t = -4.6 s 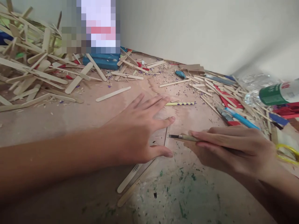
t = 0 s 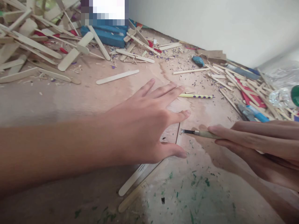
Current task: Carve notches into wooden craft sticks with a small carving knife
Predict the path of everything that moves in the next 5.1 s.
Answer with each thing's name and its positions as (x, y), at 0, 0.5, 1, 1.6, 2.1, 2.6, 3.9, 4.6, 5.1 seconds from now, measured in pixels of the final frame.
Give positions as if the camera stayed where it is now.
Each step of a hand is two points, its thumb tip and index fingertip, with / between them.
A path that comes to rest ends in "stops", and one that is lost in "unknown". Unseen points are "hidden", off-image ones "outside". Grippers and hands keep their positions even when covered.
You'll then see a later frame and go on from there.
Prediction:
small carving knife with wooden handle: hidden hidden hidden (204, 138) (201, 138) (215, 134) (215, 140) hidden hidden
narrow notched wooden craft stick: (180, 135) (180, 135) (180, 135) (180, 135) (180, 135) (181, 135) (181, 141) (180, 147) (179, 147)
left hand: (184, 154)/(187, 115) (184, 153)/(187, 115) (184, 153)/(188, 114) (184, 153)/(187, 114) (183, 152)/(186, 114) (174, 120)/(188, 117) (179, 144)/(190, 128) (186, 169)/(191, 126) (184, 168)/(190, 127)

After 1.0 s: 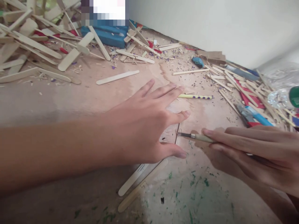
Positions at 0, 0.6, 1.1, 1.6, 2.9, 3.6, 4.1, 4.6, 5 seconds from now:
small carving knife with wooden handle: hidden (203, 138) (201, 138) (214, 134) (214, 141) hidden hidden hidden (206, 147)
narrow notched wooden craft stick: (179, 136) (179, 136) (179, 136) (181, 135) (180, 141) (179, 147) stops
left hand: (184, 154)/(188, 114) (184, 153)/(187, 114) (182, 153)/(186, 115) (173, 120)/(187, 117) (178, 144)/(190, 128) (186, 169)/(190, 126) stops

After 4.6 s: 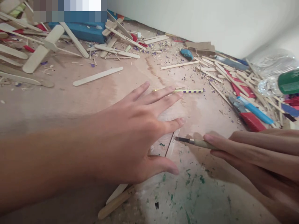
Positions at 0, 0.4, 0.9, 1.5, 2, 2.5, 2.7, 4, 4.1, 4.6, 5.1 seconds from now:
small carving knife with wooden handle: hidden (201, 143) hidden hidden (200, 147) (200, 149) (199, 152) (199, 152) (199, 151) (200, 147) (199, 146)

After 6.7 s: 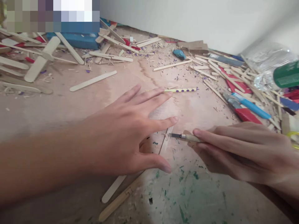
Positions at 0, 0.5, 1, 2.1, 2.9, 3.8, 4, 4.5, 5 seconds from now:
small carving knife with wooden handle: (191, 138) (189, 137) (195, 137) (194, 137) (194, 132) (194, 131) (196, 132) (216, 117) (216, 115)
narrow notched wooden craft stick: (165, 144) (165, 144) (165, 144) (165, 144) (165, 144) (165, 144) (165, 144) (165, 144) (156, 143)
left hand: (174, 172)/(177, 120) (172, 170)/(176, 121) (173, 173)/(178, 120) (173, 172)/(178, 119) (158, 117)/(181, 106) (162, 87)/(151, 130) (169, 77)/(158, 119) (171, 137)/(167, 125) (147, 155)/(154, 137)
right hand: (198, 140)/(193, 134) (197, 139)/(190, 133) (204, 136)/(195, 134) (205, 137)/(193, 132) (197, 133)/(192, 126) (197, 135)/(191, 129) (202, 135)/(190, 130) (222, 118)/(205, 117) (221, 116)/(208, 114)

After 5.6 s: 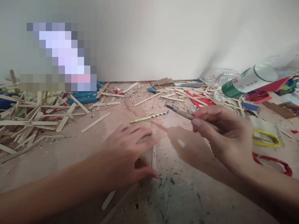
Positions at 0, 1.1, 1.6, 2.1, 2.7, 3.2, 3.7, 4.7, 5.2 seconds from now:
small carving knife with wooden handle: (188, 116) (177, 143) (177, 146) (177, 148) (176, 149) (175, 149) (177, 144) (151, 145) (155, 154)
left hand: (160, 174)/(157, 142) (162, 170)/(157, 140) (162, 168)/(156, 140) (163, 169)/(156, 140) (163, 168)/(157, 139) (162, 169)/(156, 141) (162, 168)/(156, 140) (163, 167)/(156, 140) (162, 165)/(156, 139)
right hand: (190, 119)/(190, 117) (174, 138)/(173, 143) unknown

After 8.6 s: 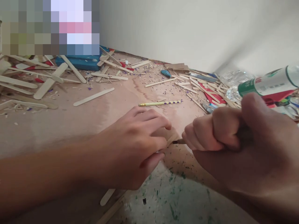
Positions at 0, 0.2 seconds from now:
small carving knife with wooden handle: (199, 139) (193, 136)
left hand: (163, 147)/(154, 159) (167, 152)/(164, 148)

